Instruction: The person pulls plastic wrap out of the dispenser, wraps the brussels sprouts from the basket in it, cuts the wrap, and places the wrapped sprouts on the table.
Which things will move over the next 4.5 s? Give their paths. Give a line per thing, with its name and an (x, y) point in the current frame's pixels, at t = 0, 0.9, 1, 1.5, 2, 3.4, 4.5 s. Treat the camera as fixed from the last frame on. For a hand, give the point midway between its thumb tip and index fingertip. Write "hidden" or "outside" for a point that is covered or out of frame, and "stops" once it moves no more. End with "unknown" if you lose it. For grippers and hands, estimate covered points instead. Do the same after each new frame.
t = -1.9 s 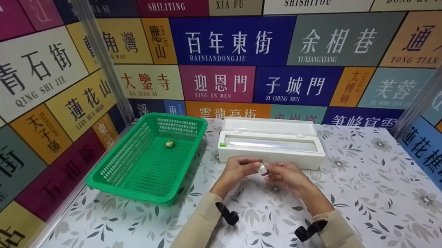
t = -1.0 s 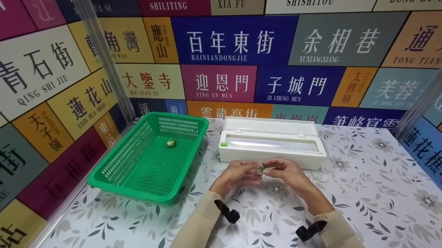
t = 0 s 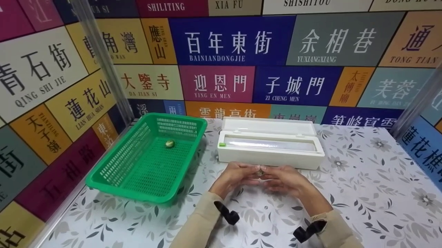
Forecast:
plastic-wrapped brussels sprout: (260, 173) (263, 171) (265, 169) (283, 168) (317, 175) (349, 192) (349, 196)
left hand: (264, 165) (265, 165) (267, 165) (286, 164) (318, 170) (349, 189) (345, 192)
right hand: (265, 168) (268, 166) (270, 165) (291, 166) (322, 170) (353, 188) (355, 189)

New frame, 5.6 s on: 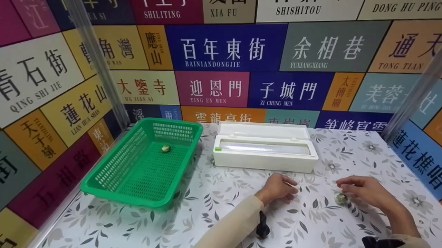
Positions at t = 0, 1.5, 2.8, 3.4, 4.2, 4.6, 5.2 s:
left hand: (301, 186) (233, 136) (229, 146) (228, 144) (228, 141) (228, 137) (229, 132)
right hand: (342, 181) (315, 146) (302, 151) (303, 151) (306, 146) (307, 144) (309, 140)

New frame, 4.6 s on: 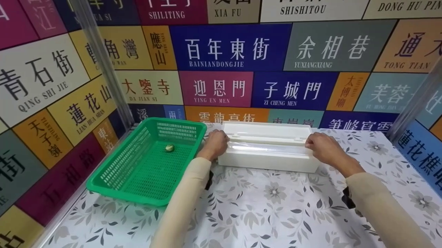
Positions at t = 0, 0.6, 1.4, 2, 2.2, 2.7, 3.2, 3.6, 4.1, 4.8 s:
clear plastic wrap sheet: (267, 147) (267, 146) (267, 146) (267, 146) (267, 144) (268, 142) (269, 139) (270, 136) (273, 132) (275, 122)
left hand: (232, 137) (233, 132) (236, 134) (236, 135) (236, 135) (235, 130) (235, 122) (236, 116) (236, 108) (237, 92)
right hand: (312, 144) (313, 140) (308, 140) (309, 139) (309, 137) (313, 130) (317, 125) (322, 121) (325, 114) (332, 97)

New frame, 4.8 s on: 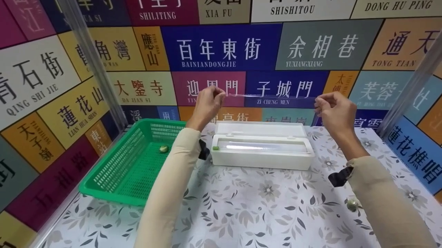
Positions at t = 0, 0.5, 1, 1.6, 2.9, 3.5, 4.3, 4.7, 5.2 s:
clear plastic wrap sheet: (267, 121) (268, 115) (267, 117) (266, 133) (263, 171) (264, 181) stops
left hand: (229, 92) (228, 82) (229, 88) (223, 115) (226, 180) (222, 199) (223, 207) stops
right hand: (322, 95) (325, 84) (327, 92) (329, 120) (312, 184) (311, 204) (309, 207) (311, 208) (311, 212)

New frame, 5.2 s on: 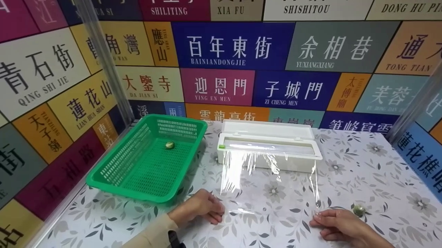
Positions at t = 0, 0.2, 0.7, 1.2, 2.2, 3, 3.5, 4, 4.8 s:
left hand: (227, 207) (227, 207) (226, 208) (222, 190) (181, 112) (166, 111) (164, 117) (161, 129) (170, 137)

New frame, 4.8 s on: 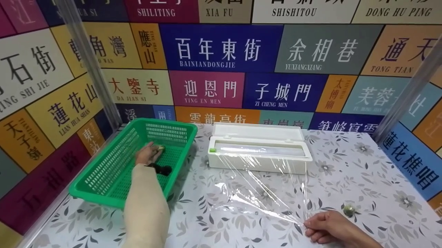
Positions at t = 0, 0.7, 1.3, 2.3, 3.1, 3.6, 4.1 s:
bare brussels sprout: (160, 148) (164, 147) (167, 147) (164, 142) (160, 135) (162, 120) (172, 112)
left hand: (160, 141) (163, 140) (169, 139) (165, 135) (165, 128) (165, 114) (174, 106)

